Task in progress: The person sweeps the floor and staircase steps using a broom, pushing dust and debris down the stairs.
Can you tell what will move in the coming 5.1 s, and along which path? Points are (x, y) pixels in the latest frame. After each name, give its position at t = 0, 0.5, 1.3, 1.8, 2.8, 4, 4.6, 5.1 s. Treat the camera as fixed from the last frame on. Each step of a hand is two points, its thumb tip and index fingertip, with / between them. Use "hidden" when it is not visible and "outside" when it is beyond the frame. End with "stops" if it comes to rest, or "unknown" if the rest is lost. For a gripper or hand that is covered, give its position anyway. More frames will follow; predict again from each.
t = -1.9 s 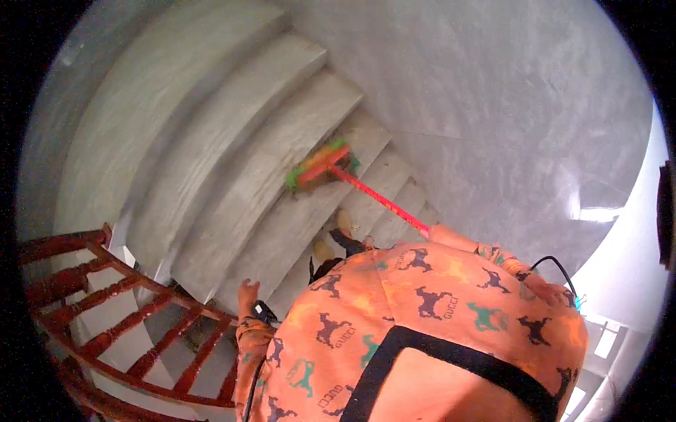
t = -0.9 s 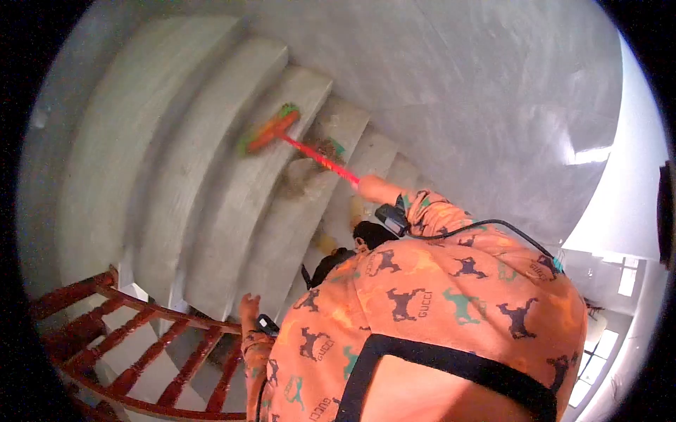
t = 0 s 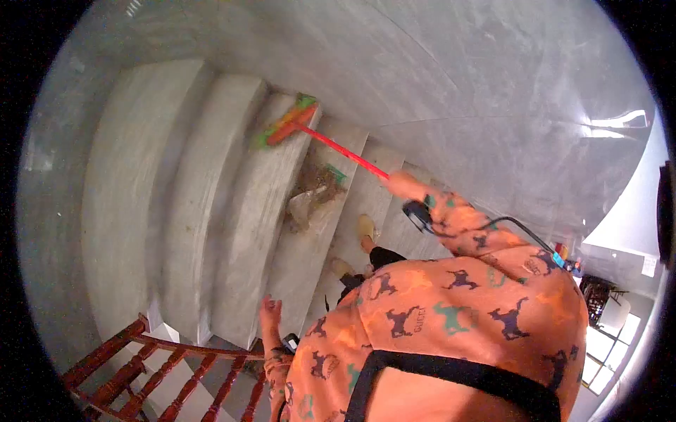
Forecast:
red broom with green bristles: (340, 149) (402, 140) (369, 166) (379, 185) (387, 201) (312, 258) (310, 247) (332, 250)
left hand: (281, 302)/(270, 297) (282, 292)/(271, 289) (290, 298)/(279, 293) (288, 298)/(279, 294) (366, 238)/(366, 205) (250, 390)/(255, 397) outside (306, 350)/(309, 363)
right hand: (379, 177)/(394, 186) (447, 154)/(458, 161) (402, 195)/(411, 199) (423, 212)/(433, 218) (403, 211)/(402, 220) (318, 209)/(317, 212) (304, 225)/(306, 230) (337, 242)/(338, 237)

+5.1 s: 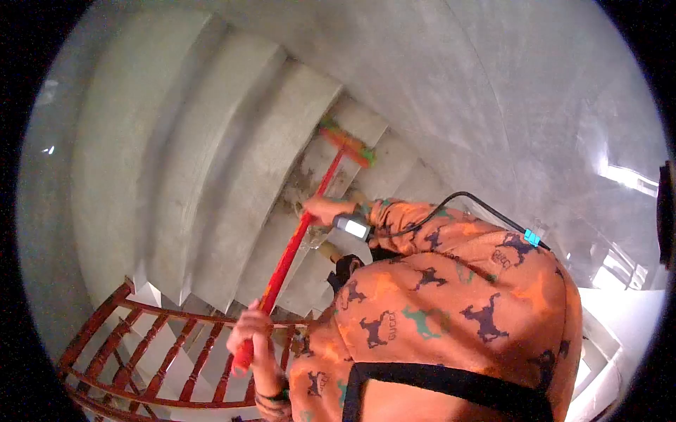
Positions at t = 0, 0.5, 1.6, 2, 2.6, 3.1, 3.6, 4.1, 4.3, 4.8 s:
red broom with green bristles: (300, 232) (298, 237) (326, 230) (318, 265) (278, 237) (196, 275) (207, 165) (282, 234) (273, 221) (307, 229)
left hand: (262, 323)/(262, 334) (282, 310)/(279, 311) (333, 293)/(316, 286) (329, 401)/(303, 377) (287, 374)/(261, 355) (202, 313)/(169, 301) (265, 324)/(241, 319) (278, 196)/(261, 195) (274, 183)/(267, 188) (311, 195)/(307, 202)
right hand: (310, 219)/(311, 215) (314, 212)/(319, 206) (323, 210)/(322, 204) (322, 257)/(322, 251) (293, 218)/(298, 223) (226, 254)/(217, 233) (206, 208)/(211, 204) (335, 335)/(325, 301) (321, 311)/(322, 288) (366, 272)/(386, 264)

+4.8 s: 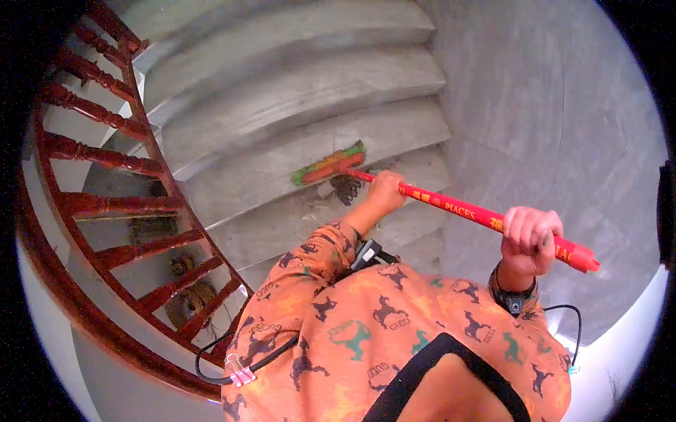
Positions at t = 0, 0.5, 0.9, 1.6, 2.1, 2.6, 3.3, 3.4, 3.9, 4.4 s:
red broom with green bristles: (425, 196) (401, 174) (414, 200) (388, 174) (395, 159) (395, 168) (362, 186) (376, 198) (274, 157) (337, 151)
left hand: (410, 185)/(398, 187) (383, 164)/(379, 163) (396, 195)/(393, 195) (368, 162)/(364, 162) (382, 155)/(378, 155) (379, 165)/(376, 164) (349, 173)/(346, 171) (366, 187)/(361, 186) (264, 152)/(261, 163) (319, 155)/(316, 154)
right hand: (546, 229)/(541, 240) (490, 205)/(489, 217) (518, 237)/(520, 248) (454, 218)/(461, 222) (485, 198)/(489, 209) (483, 214)/(487, 226) (439, 232)/(456, 242) (488, 252)/(504, 256) (350, 115)/(361, 112) (524, 84)/(519, 96)

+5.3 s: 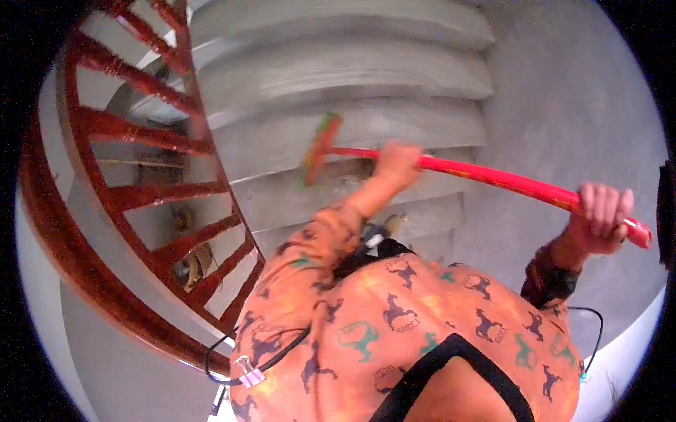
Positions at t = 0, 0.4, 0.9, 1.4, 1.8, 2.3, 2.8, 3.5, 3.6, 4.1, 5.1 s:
red broom with green bristles: (449, 167) (451, 168) (388, 191) (374, 171) (424, 183) (446, 213) (373, 203) (398, 190) (378, 188) (437, 192) (417, 251)
left hand: (417, 161)/(414, 159) (421, 164)/(417, 162) (351, 198)/(348, 194) (353, 183)/(350, 182) (386, 191)/(385, 189) (426, 214)/(423, 212) (340, 208)/(336, 206) (359, 196)/(357, 194) (339, 198)/(336, 196) (407, 198)/(405, 198) (407, 230)/(406, 228)
right hand: (617, 218)/(613, 214) (563, 197)/(563, 196) (505, 173)/(508, 164) (441, 152)/(441, 145) (510, 187)/(511, 183) (517, 243)/(521, 244) (450, 197)/(455, 197) (486, 181)/(487, 177) (467, 176)/(469, 173) (520, 186)/(521, 184) (452, 334)/(451, 339)

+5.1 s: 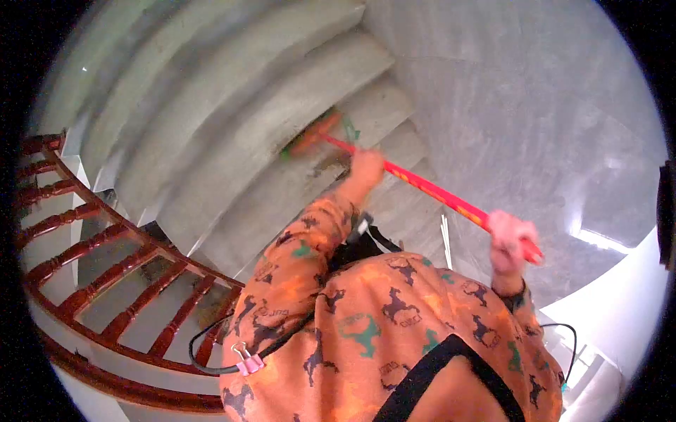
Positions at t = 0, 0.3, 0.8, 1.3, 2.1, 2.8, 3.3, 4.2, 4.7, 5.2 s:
red broom with green bristles: (404, 175) (406, 204) (382, 183) (425, 143) (419, 122) (469, 124) (497, 163) (469, 207) (426, 191) (451, 148)
left hand: (380, 168)/(378, 166) (383, 197)/(378, 195) (347, 181)/(342, 178) (380, 147)/(374, 143) (355, 126)/(354, 123) (426, 121)/(425, 119) (461, 158)/(458, 155) (441, 202)/(440, 202) (445, 239)/(446, 237) (590, 189)/(602, 192)
right hand: (508, 231)/(509, 237) (504, 252)/(509, 255) (540, 228)/(537, 232) (597, 202)/(589, 204) (549, 145)/(548, 150) (570, 167)/(566, 172) (578, 209)/(576, 215) (534, 285)/(531, 275) (470, 292)/(476, 278) (483, 187)/(487, 193)

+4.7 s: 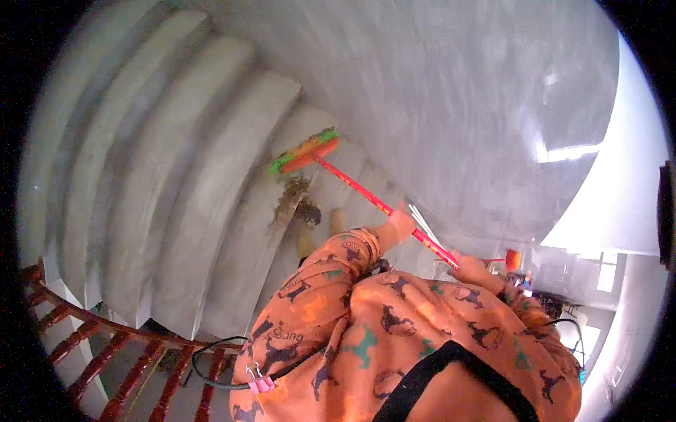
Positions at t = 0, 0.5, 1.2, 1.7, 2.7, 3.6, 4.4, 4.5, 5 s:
red broom with green bristles: (363, 192) (371, 133) (352, 130) (345, 152) (321, 175) (323, 145) (278, 148) (281, 156) (278, 151)
left hand: (405, 228)/(406, 225) (532, 191)/(557, 178) (424, 99)/(449, 93) (233, 202)/(236, 196) (233, 260)/(233, 255) (255, 293)/(251, 290) (222, 417)/outside outside outside
right hand: (450, 272)/(452, 254) (422, 156)/(430, 159) (407, 155)/(412, 156) (387, 182)/(393, 184) (341, 221)/(341, 221) (357, 167)/(361, 165) (310, 163)/(314, 163) (316, 171)/(320, 170) (322, 165)/(323, 165)

